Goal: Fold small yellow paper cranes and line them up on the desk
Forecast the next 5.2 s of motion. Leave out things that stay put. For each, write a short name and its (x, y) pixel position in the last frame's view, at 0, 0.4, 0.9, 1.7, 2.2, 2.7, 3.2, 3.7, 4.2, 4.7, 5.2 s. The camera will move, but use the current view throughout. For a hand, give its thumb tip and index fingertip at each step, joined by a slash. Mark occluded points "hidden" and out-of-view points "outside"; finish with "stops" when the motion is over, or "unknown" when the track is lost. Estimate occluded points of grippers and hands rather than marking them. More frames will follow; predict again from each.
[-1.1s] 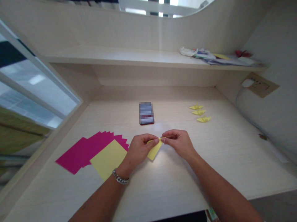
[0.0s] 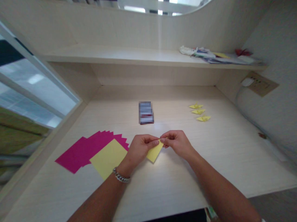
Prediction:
folded yellow origami paper: (155, 151) (154, 151) (154, 152) (155, 147) (155, 147) (154, 149) (153, 148) (161, 152) (160, 148) (157, 147) (159, 136)
left hand: (160, 142)/(161, 143) (159, 141)/(160, 143) (159, 141)/(159, 143) (156, 137)/(156, 130) (158, 139)/(159, 142) (156, 143)/(156, 146) (156, 141)/(156, 143) (155, 146)/(158, 150) (159, 141)/(160, 145) (157, 138)/(156, 144) (156, 140)/(157, 140)
right hand: (161, 140)/(160, 140) (161, 140)/(162, 137) (163, 138)/(162, 137) (162, 137)/(162, 139) (161, 140)/(160, 141) (168, 147)/(165, 149) (162, 138)/(162, 141) (166, 137)/(168, 141) (166, 134)/(168, 138) (165, 133)/(167, 132) (165, 135)/(165, 136)

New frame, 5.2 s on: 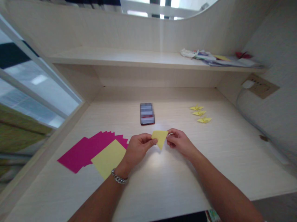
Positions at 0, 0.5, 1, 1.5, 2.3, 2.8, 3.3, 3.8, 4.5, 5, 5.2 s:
folded yellow origami paper: (160, 138) (159, 146) (156, 149) (158, 150) (155, 145) (155, 146) (155, 147) (154, 147) (156, 148) stops
left hand: (157, 141)/(158, 142) (157, 142)/(160, 141) (155, 142)/(157, 140) (157, 143)/(159, 141) (157, 140)/(156, 138) (159, 140)/(159, 139) (159, 141)/(159, 140) (159, 141)/(159, 142) (158, 140)/(160, 141) (157, 139)/(159, 135) (154, 134)/(155, 132)
right hand: (166, 136)/(166, 137) (164, 139)/(164, 141) (166, 145)/(162, 141) (162, 145)/(160, 143) (161, 142)/(161, 138) (161, 141)/(162, 137) (161, 143)/(162, 138) (161, 142)/(162, 139) (162, 140)/(161, 139) (161, 141)/(160, 144) (162, 140)/(162, 142)

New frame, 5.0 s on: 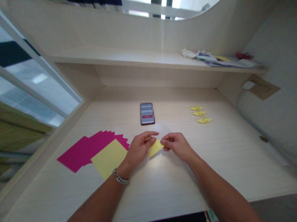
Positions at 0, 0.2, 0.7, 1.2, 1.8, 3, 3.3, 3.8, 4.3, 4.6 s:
folded yellow origami paper: (156, 147) (157, 145) (159, 150) (152, 142) (161, 151) (163, 148) (162, 142) (160, 137) (159, 138) (159, 139)
left hand: (157, 139)/(159, 135) (154, 134)/(155, 132) (160, 142)/(159, 146) (152, 135)/(152, 138) (158, 145)/(160, 148) (159, 142)/(161, 144) (157, 139)/(158, 140) (161, 143)/(157, 135) (162, 145)/(158, 139) (162, 145)/(158, 141)
right hand: (161, 141)/(160, 144) (162, 140)/(162, 142) (162, 145)/(159, 145) (170, 137)/(169, 139) (164, 141)/(165, 144) (167, 137)/(167, 139) (172, 128)/(171, 133) (162, 137)/(160, 139) (160, 140)/(158, 137) (160, 140)/(158, 137)

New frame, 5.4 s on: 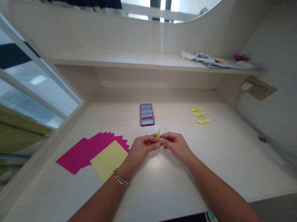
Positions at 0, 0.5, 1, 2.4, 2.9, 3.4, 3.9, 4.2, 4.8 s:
left hand: (161, 145)/(160, 143) (161, 144)/(158, 141) (158, 136)/(159, 137) (159, 139)/(157, 137) (152, 133)/(148, 131) (159, 140)/(157, 134) (159, 139)/(156, 135) (160, 140)/(158, 133) (159, 139)/(159, 136)
right hand: (160, 141)/(158, 140) (161, 141)/(158, 138) (164, 139)/(161, 135) (161, 141)/(158, 138) (166, 128)/(162, 130) (163, 135)/(164, 128) (162, 135)/(161, 132) (162, 135)/(160, 131) (160, 135)/(158, 134)

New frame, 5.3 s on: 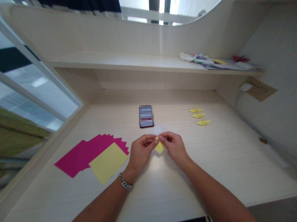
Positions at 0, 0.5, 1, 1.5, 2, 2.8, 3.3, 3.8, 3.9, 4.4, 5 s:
folded yellow origami paper: (159, 146) (158, 146) (157, 143) (154, 140) (154, 139) (158, 135) (155, 142) (157, 146) (156, 145) (157, 147) (156, 150)
left hand: (159, 141)/(157, 138) (158, 141)/(158, 140) (156, 138)/(155, 138) (153, 136)/(152, 137) (153, 136)/(151, 136) (157, 141)/(156, 138) (156, 140)/(154, 141) (156, 140)/(155, 142) (155, 140)/(155, 141) (156, 143)/(157, 142) (154, 144)/(154, 143)
right hand: (159, 138)/(158, 138) (158, 140)/(159, 139) (161, 135)/(161, 134) (156, 139)/(157, 143) (154, 143)/(156, 148) (157, 138)/(159, 144) (156, 140)/(157, 144) (159, 138)/(160, 141) (157, 139)/(159, 141) (159, 143)/(159, 144) (159, 147)/(157, 142)

